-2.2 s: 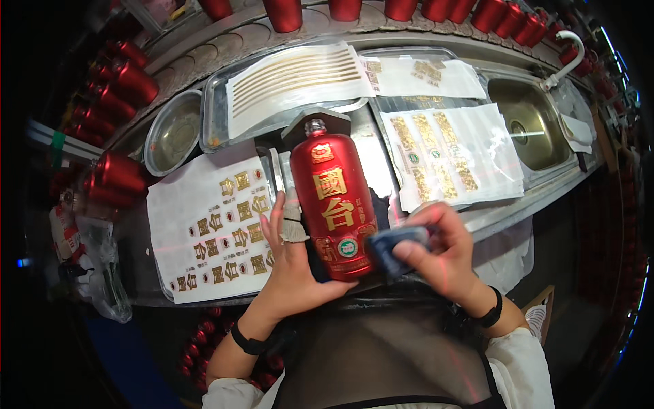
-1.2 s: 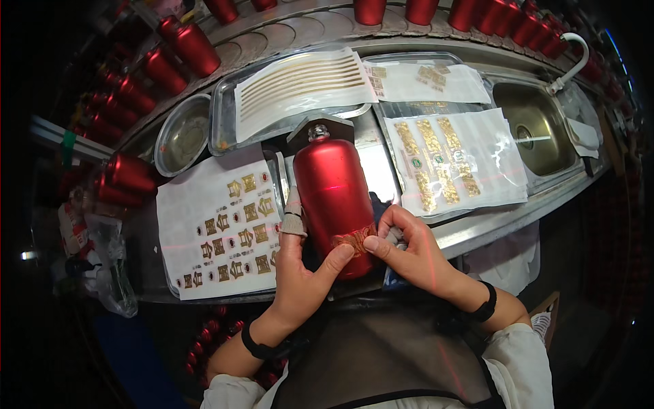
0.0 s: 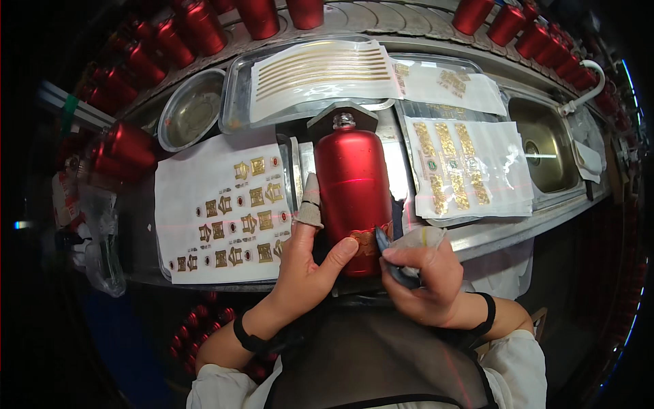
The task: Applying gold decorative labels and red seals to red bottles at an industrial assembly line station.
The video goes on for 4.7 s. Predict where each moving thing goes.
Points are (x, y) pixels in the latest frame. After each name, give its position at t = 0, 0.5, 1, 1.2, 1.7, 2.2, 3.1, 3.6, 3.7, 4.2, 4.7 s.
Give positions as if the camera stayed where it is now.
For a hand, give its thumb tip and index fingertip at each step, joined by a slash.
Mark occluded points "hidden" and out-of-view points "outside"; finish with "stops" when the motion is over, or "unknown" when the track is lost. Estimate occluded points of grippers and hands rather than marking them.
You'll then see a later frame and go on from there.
red bottle with gold characters: (354, 196) (360, 195) (360, 194) (358, 193) (340, 196) (337, 197) (329, 199) (324, 201) (325, 200) (327, 198) (331, 194)
small blue squeegee: (394, 260) (379, 277) (374, 284) (375, 254) (400, 278) (414, 228) (402, 272) (408, 272) (410, 271) (412, 273) (379, 241)
left hand: (351, 241)/(318, 185) (333, 237)/(315, 182) (359, 276)/(356, 226) (352, 276)/(346, 227) (363, 257)/(355, 203) (350, 268)/(333, 211) (348, 237)/(297, 178) (360, 245)/(320, 195) (362, 245)/(322, 194) (368, 253)/(319, 193) (360, 272)/(314, 199)
right hand: (388, 264)/(390, 253) (366, 280)/(361, 269) (391, 295)/(379, 294) (391, 275)/(379, 270) (400, 280)/(404, 269) (401, 227)/(409, 214) (368, 238)/(386, 217) (371, 244)/(385, 219) (373, 246)/(386, 219) (374, 248)/(386, 218) (380, 247)/(382, 216)

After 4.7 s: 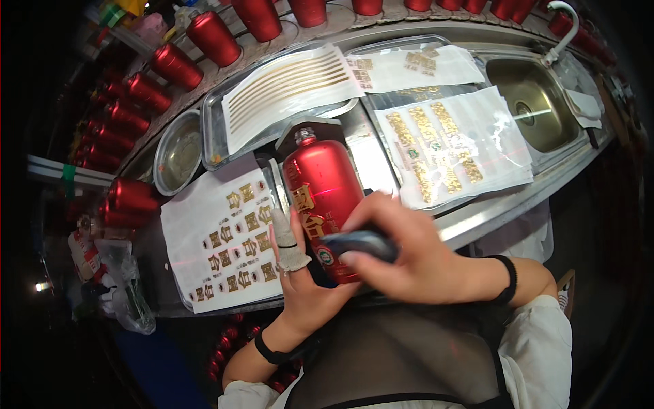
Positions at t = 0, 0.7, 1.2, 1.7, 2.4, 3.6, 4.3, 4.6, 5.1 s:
red bottle with gold characters: (326, 202) (338, 204) (336, 207) (343, 204) (339, 201) stops
small blue squeegee: (360, 245) (408, 219) (387, 247) (387, 274) (363, 283) hidden hidden (433, 183) hidden
thin gold decal strip: hidden hidden hidden hidden hidden hidden (303, 100) (353, 141) (370, 204)
left hand: (361, 275)/(299, 214) (360, 272)/(294, 204) (363, 270)/(339, 222) (354, 271)/(329, 227) (354, 267)/(340, 210) (258, 127)/(260, 117) (244, 115)/(250, 83) (304, 151)/(311, 124) (369, 206)/(367, 186)
right hand: (363, 251)/(358, 221) (394, 225)/(402, 209) (399, 251)/(395, 241) (398, 287)/(386, 286) (384, 281)/(367, 277) (358, 78)/(361, 79) (365, 79)/(366, 85) (430, 145)/(421, 126) (381, 205)/(384, 203)

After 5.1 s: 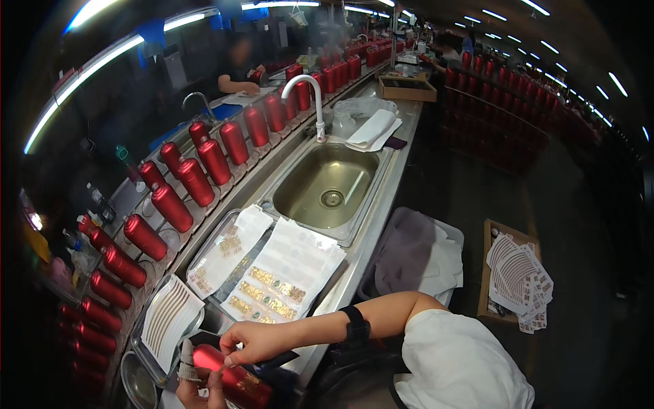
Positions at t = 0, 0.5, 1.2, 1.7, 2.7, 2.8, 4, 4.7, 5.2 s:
thin gold decal strip: (222, 368) (255, 400) (272, 397) stops
left hand: (216, 370)/(210, 363) outside outside/(232, 397) outside/(228, 397) (265, 402)/(223, 389) (267, 402)/(223, 389) outside/(266, 405) (280, 408)/(266, 392) outside/(247, 399)
right hand: (229, 365)/(236, 362) (267, 392)/(268, 384) (283, 384)/(286, 378) (280, 387)/(286, 380) (281, 382)/(287, 377) (280, 383)/(286, 377) (274, 394)/(281, 377) (279, 379)/(284, 376) (278, 385)/(283, 380)

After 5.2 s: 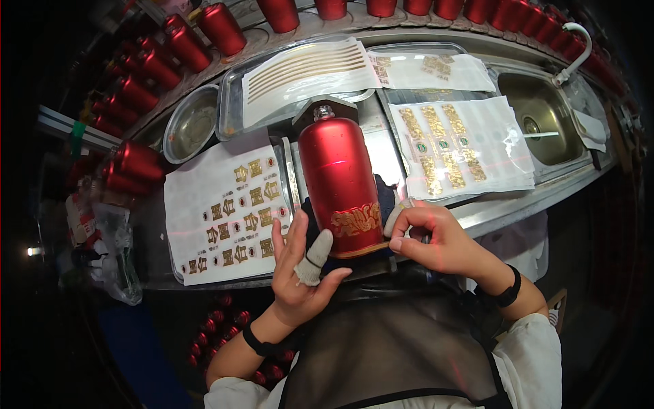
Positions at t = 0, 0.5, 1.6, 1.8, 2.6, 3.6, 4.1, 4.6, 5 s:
left hand: (344, 269)/(332, 232) (349, 266)/(365, 249) (337, 272)/(340, 254) (343, 269)/(352, 253) (336, 273)/(333, 250) (338, 275)/(333, 249) (370, 253)/(382, 231) (335, 275)/(331, 255) (337, 265)/(343, 250)
right hand: (392, 247)/(401, 246) (394, 241)/(401, 241) (400, 250)/(408, 247) (398, 245)/(406, 243) (396, 250)/(406, 247) (397, 249)/(403, 245) (392, 245)/(398, 244) (395, 245)/(400, 243) (380, 243)/(384, 238)

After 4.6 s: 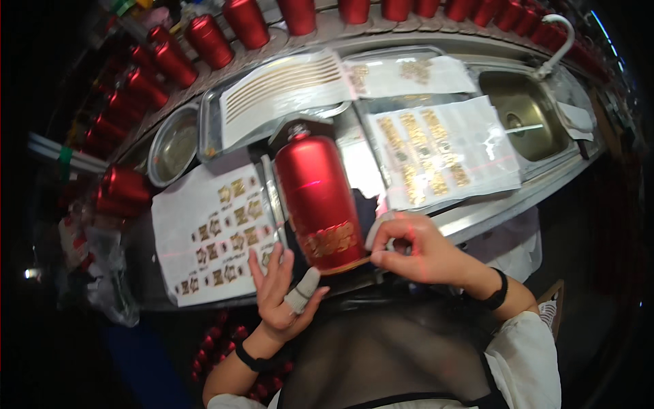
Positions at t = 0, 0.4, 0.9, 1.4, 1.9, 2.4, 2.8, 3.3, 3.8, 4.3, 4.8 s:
red bottle with gold characters: (318, 201) (310, 205) (311, 197) (305, 208) (311, 204) stops
thin gold decal strip: (344, 267) (337, 264) (335, 267) (334, 270) (341, 268) (356, 263) (338, 271) (337, 271) (337, 271) (328, 273) (327, 273)
left hand: (319, 292)/(312, 274) (318, 283)/(322, 269) (346, 260)/(352, 243) (316, 289)/(313, 273) (317, 286)/(320, 274) (348, 266)/(349, 243) (321, 290)/(309, 266) (328, 282)/(336, 270) (335, 278)/(315, 244) (320, 289)/(319, 270) (320, 288)/(322, 271)
right hand: (373, 260)/(378, 257) (358, 259)/(363, 253) (357, 256)/(360, 248) (360, 261)/(365, 259) (367, 261)/(374, 259) (366, 256)/(370, 254) (361, 266)/(370, 262) (350, 267)/(366, 250) (356, 275)/(361, 246) (338, 273)/(351, 245) (338, 271)/(350, 246)

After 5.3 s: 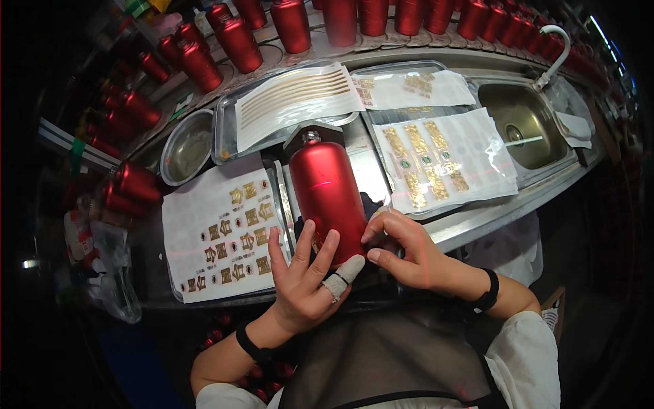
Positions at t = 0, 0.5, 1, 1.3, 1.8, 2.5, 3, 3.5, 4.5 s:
red bottle with gold characters: (329, 201) (329, 202) (330, 202) (329, 201) (337, 202) (337, 209) (330, 207) (333, 209) (341, 216)
thin gold decal strip: (338, 267) (337, 267) (357, 261) (341, 266) (352, 265) (354, 269) (363, 271) (345, 271) (354, 283)
left hand: (342, 275)/(354, 260) (338, 272)/(321, 230) (350, 263)/(301, 206) (362, 257)/(298, 195) (361, 272)/(324, 209) (364, 250)/(329, 202) (346, 258)/(305, 213) (342, 265)/(305, 225) (285, 280)/(259, 245)
right hand: (373, 258)/(371, 240) (392, 277)/(371, 271) (401, 275)/(383, 267) (400, 274)/(385, 268) (397, 284)/(377, 273) (391, 289)/(377, 279) (370, 299)/(356, 298) (386, 293)/(379, 286) (435, 231)/(428, 224)

